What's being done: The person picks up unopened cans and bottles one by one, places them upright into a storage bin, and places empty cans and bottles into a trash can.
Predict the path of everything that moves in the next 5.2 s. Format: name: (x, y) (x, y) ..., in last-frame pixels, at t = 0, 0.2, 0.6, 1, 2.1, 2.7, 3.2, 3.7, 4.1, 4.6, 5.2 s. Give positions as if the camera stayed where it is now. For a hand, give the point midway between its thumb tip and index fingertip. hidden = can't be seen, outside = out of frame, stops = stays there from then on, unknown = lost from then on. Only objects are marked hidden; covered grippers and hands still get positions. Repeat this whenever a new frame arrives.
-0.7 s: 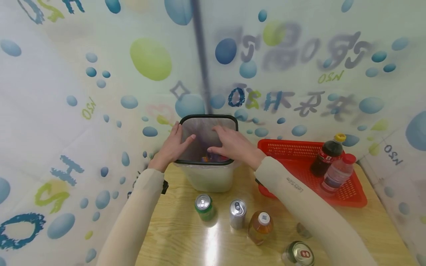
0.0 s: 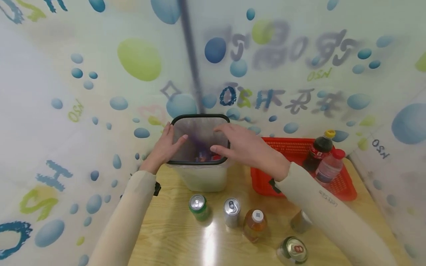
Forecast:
slim silver and orange can: (302, 221) (302, 221) (302, 221) (302, 221) (302, 221) (309, 217) (312, 215) (325, 193) (313, 170) (303, 168) (301, 171)
right hand: (210, 140) (221, 138) (250, 146) (276, 159) (304, 202) (296, 211) (301, 209) (314, 187) (305, 164) (295, 162) (294, 167)

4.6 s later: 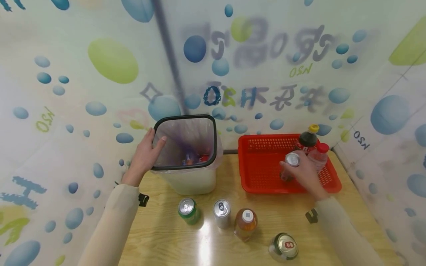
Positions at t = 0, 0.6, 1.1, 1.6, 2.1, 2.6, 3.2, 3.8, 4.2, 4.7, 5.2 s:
right hand: (281, 159) (281, 163) (281, 160) (285, 157) (290, 166) (285, 178) (280, 182) (282, 183) (283, 185) (283, 185) (294, 184)

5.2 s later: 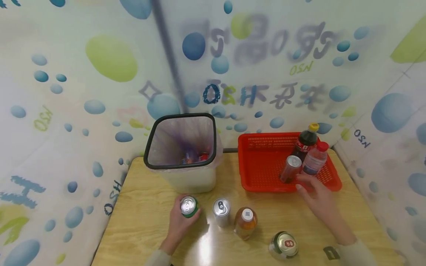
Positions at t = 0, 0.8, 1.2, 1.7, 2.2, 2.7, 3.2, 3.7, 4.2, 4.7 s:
green soda can: (190, 208) (223, 190) (251, 173) (267, 168) (267, 165) (264, 163) (268, 164) (270, 169) (268, 173) (268, 174)
left hand: (192, 203) (228, 185) (256, 171) (271, 166) (270, 162) (266, 161) (269, 162) (271, 167) (270, 169) (270, 171)
right hand: (294, 183) (328, 175) (337, 176) (339, 173) (331, 164) (327, 166) (323, 166) stops

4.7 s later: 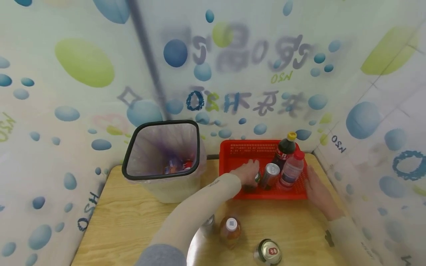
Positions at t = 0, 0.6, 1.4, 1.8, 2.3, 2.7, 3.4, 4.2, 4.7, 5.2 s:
silver can with black pull tab: (208, 225) (208, 225) (208, 225) (208, 225) (208, 225) (208, 225) (206, 222) (205, 222) (207, 214) (219, 200)
left hand: (254, 176) (253, 177) (240, 171) (231, 182) (215, 197) (208, 205) (208, 213) (210, 218) (212, 211) (226, 196)

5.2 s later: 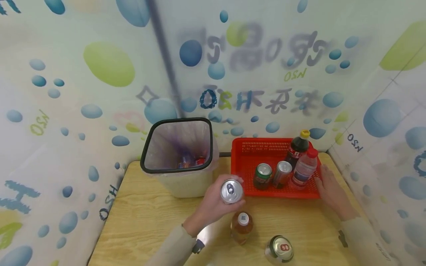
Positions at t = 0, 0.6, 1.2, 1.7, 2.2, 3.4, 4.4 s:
silver can with black pull tab: (232, 194) (247, 167) (250, 155) (250, 155) (249, 162) (247, 154) (248, 154)
left hand: (238, 191) (251, 164) (254, 151) (252, 151) (252, 159) (248, 149) (249, 148)

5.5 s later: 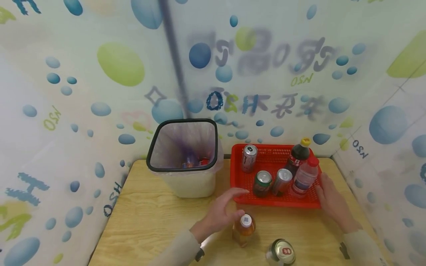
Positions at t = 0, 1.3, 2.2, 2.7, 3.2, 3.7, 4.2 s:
amber tea bottle with white cap: (244, 229) (245, 227) (247, 221) (244, 210) (244, 187) (246, 173) (246, 171)
left hand: (244, 201) (251, 230) (253, 222) (251, 208) (252, 183) (251, 167) (250, 165)

